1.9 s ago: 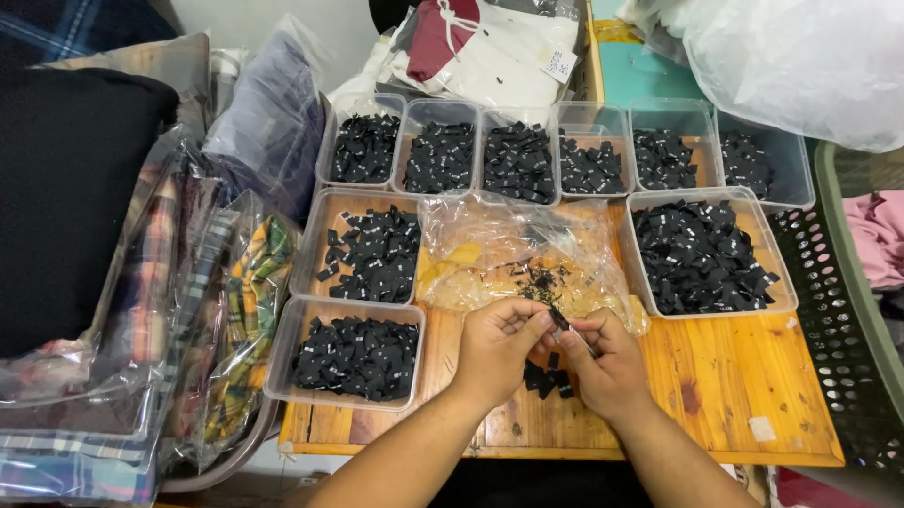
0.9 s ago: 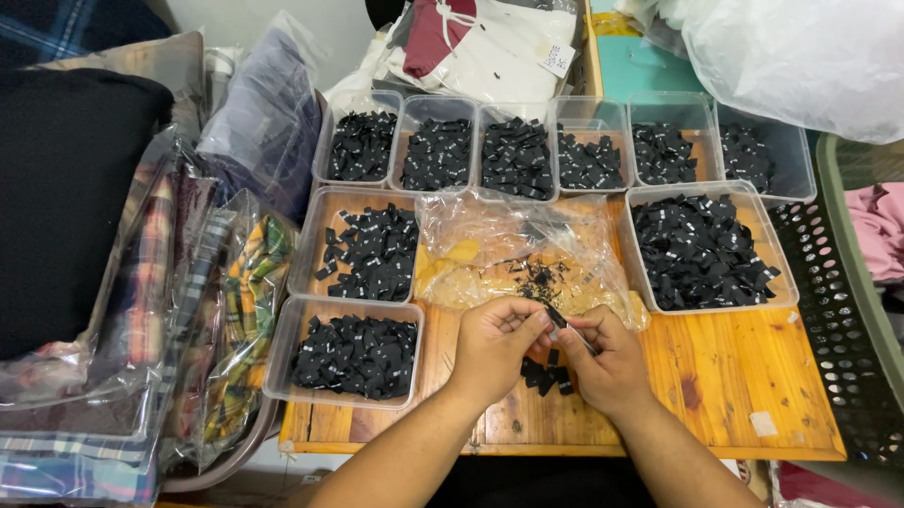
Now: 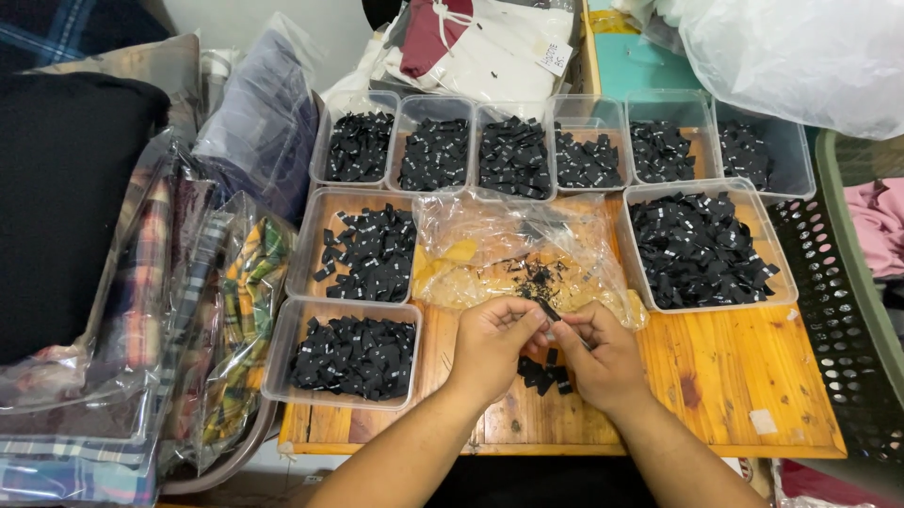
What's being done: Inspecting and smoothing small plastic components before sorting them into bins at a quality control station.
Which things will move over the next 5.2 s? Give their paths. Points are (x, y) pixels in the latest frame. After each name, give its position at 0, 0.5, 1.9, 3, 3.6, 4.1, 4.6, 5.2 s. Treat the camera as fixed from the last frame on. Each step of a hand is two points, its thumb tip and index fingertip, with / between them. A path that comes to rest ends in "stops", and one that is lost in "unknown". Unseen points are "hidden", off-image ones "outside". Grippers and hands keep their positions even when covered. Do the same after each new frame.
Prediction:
black thread snips: (564, 325) (578, 309) (589, 319) (589, 320) (566, 325) stops
small black tag: (545, 309) (541, 302) (558, 326) (560, 317) (548, 308) (551, 313) stops
left hand: (542, 313)/(546, 312) (541, 311)/(545, 299) (552, 327)/(546, 287) (558, 323)/(559, 309) (540, 312)/(547, 304) (546, 319)/(554, 312) stops
right hand: (558, 323)/(559, 316) (586, 316)/(580, 305) (573, 322)/(569, 318) (572, 319)/(566, 318) (568, 323)/(553, 318) (563, 328)/(559, 314) stops

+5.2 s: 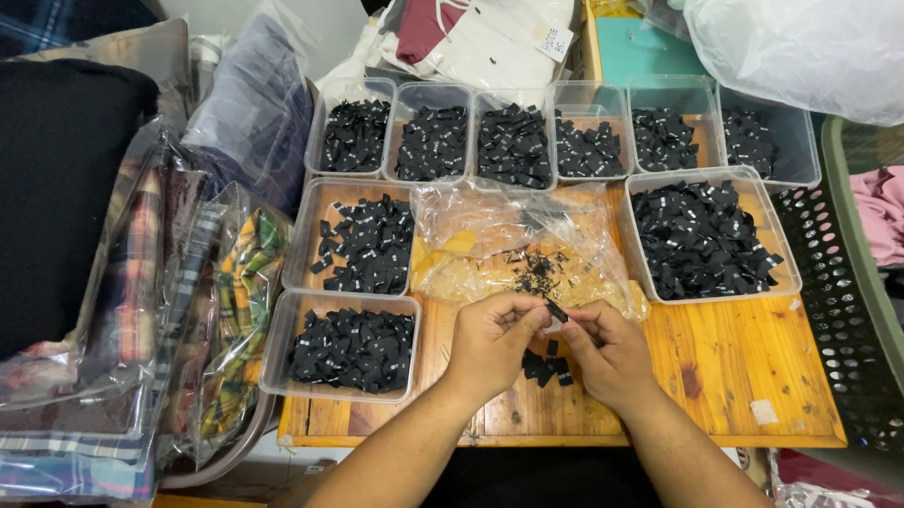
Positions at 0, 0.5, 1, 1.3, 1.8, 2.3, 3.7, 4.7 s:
black thread snips: (569, 320) (570, 321) (569, 322) (570, 323) (572, 324) (572, 325) (593, 314) (588, 237)
small black tag: (551, 306) (551, 307) (551, 308) (550, 308) (550, 310) (551, 310) (545, 304) (550, 240)
left hand: (546, 311)/(553, 304) (547, 310)/(552, 306) (545, 311)/(552, 307) (544, 311)/(551, 307) (544, 312)/(552, 309) (546, 314)/(554, 311) (525, 305)/(547, 298) (527, 301)/(536, 286)
right hand: (565, 320)/(560, 311) (567, 321)/(562, 312) (564, 323)/(562, 315) (562, 324)/(561, 317) (562, 328)/(562, 320) (561, 327)/(560, 319) (583, 318)/(582, 296) (562, 245)/(562, 245)

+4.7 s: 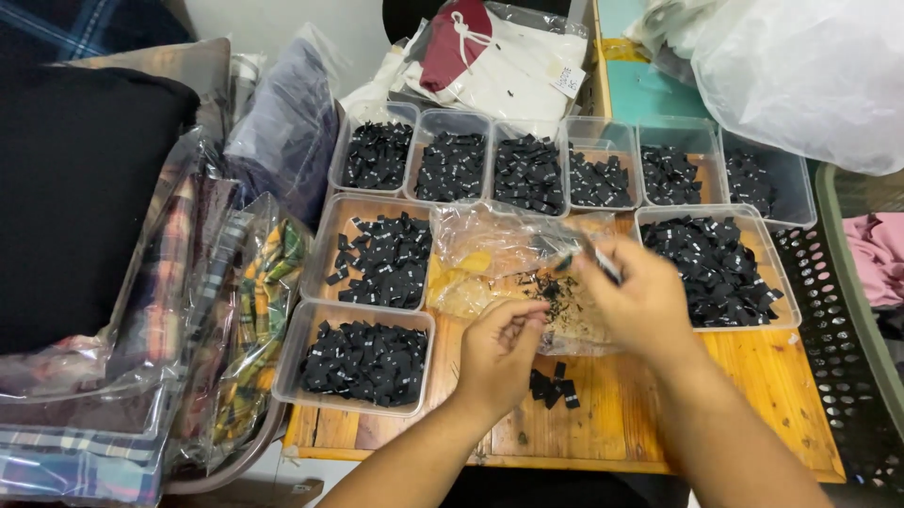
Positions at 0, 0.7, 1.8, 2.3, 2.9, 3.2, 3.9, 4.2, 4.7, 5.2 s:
black thread snips: (600, 261) (575, 178) (541, 381) (578, 352) (595, 337) (600, 328) (604, 313) (591, 323) (598, 318) (618, 306)
small black tag: hidden hidden hidden (547, 360) (558, 330) (547, 313) (542, 307) (554, 316) (556, 323) (568, 312)
left hand: (540, 319)/(550, 305) (537, 327)/(553, 320) (481, 313)/(503, 306) (519, 314)/(526, 306) (555, 326)/(556, 317) (540, 317)/(541, 309) (538, 314)/(534, 297) (564, 319)/(562, 310) (564, 334)/(558, 323) (546, 322)/(552, 320)
right hand: (575, 267)/(575, 267) (566, 181)/(568, 183) (535, 391)/(533, 371) (554, 367)/(551, 366) (562, 338)/(558, 338) (558, 331)/(557, 330) (569, 315)/(567, 319) (554, 321)/(552, 321) (562, 319)/(563, 313) (584, 306)/(580, 303)

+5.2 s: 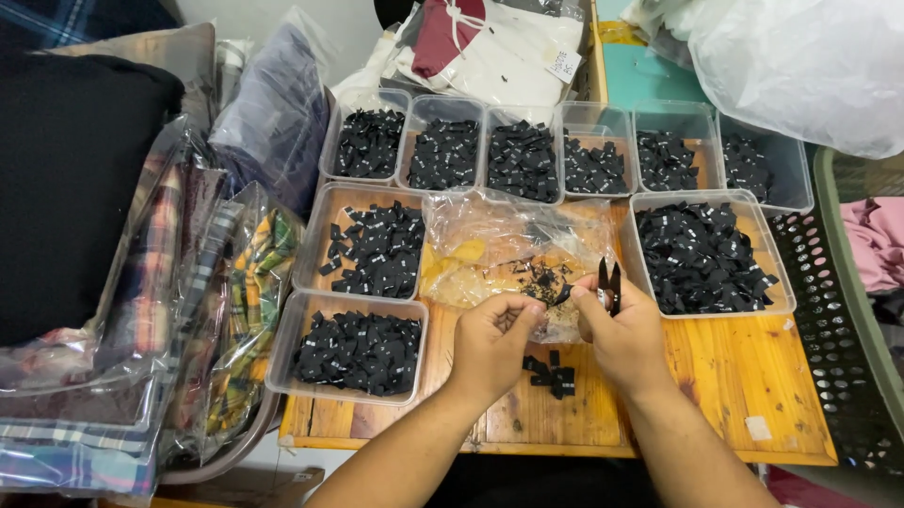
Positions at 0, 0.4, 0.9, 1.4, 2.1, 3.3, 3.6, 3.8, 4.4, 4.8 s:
black thread snips: (610, 289) (594, 298) (579, 303) (567, 316) (562, 320) (564, 321) stops
small black tag: (561, 296) (548, 298) (540, 296) (540, 297) (543, 303) stops
right hand: (577, 290)/(572, 287) (558, 297)/(558, 294) (589, 307)/(558, 299) (564, 319)/(563, 302) (558, 322)/(557, 308) stops

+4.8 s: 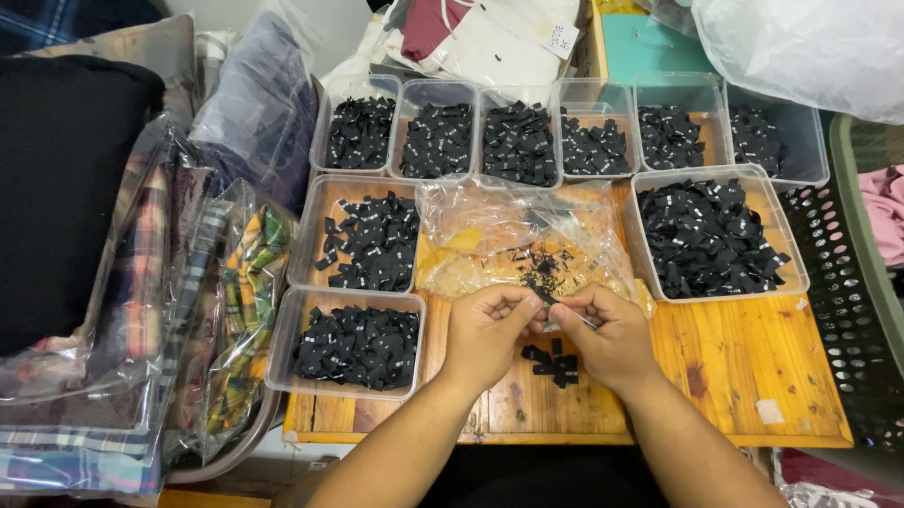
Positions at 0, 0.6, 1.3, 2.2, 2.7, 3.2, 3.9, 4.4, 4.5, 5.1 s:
black thread snips: (568, 309) (569, 308) (567, 308) (563, 283) (586, 301) stops
left hand: (537, 300)/(543, 302) (541, 300)/(545, 299) (539, 301)/(544, 297) (517, 293)/(533, 279) (521, 291)/(531, 276) (532, 293)/(534, 283) (537, 301)/(535, 291) (545, 306)/(544, 292) (549, 306)/(549, 291) (551, 309)/(553, 300)
right hand: (555, 305)/(558, 303) (559, 308)/(560, 298) (558, 303)/(559, 299) (573, 296)/(565, 264) (564, 294)/(564, 292) (556, 303)/(552, 289) (561, 301)/(556, 292) (555, 302)/(556, 295) stops

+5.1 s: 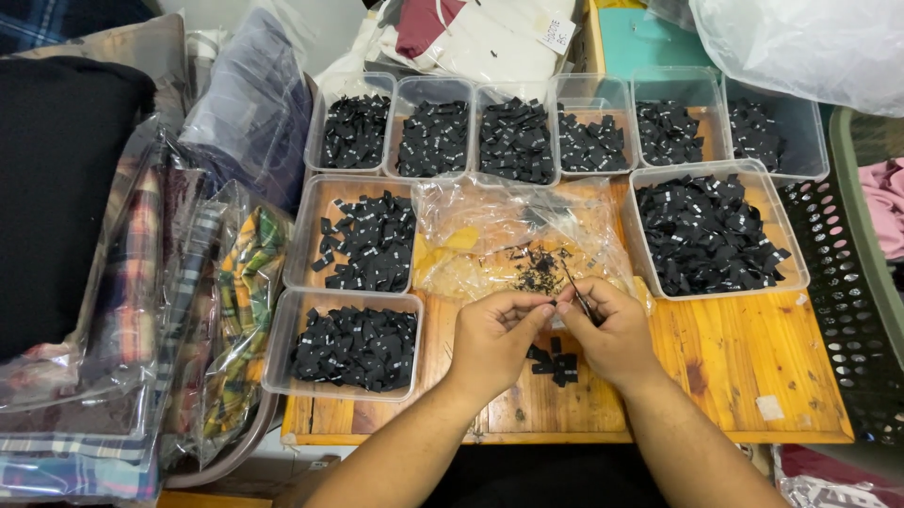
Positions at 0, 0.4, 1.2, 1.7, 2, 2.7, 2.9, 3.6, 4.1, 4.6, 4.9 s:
small black tag: (554, 302) (557, 304) (531, 285) (530, 286) (531, 287) (534, 288) (535, 288) (536, 289) stops
left hand: (549, 306)/(551, 297) (551, 310)/(555, 303) (522, 288)/(525, 282) (522, 288)/(526, 286) (522, 289)/(526, 286) (525, 290)/(529, 288) (524, 291)/(528, 288) (525, 290)/(527, 286) (529, 292)/(531, 287) stops

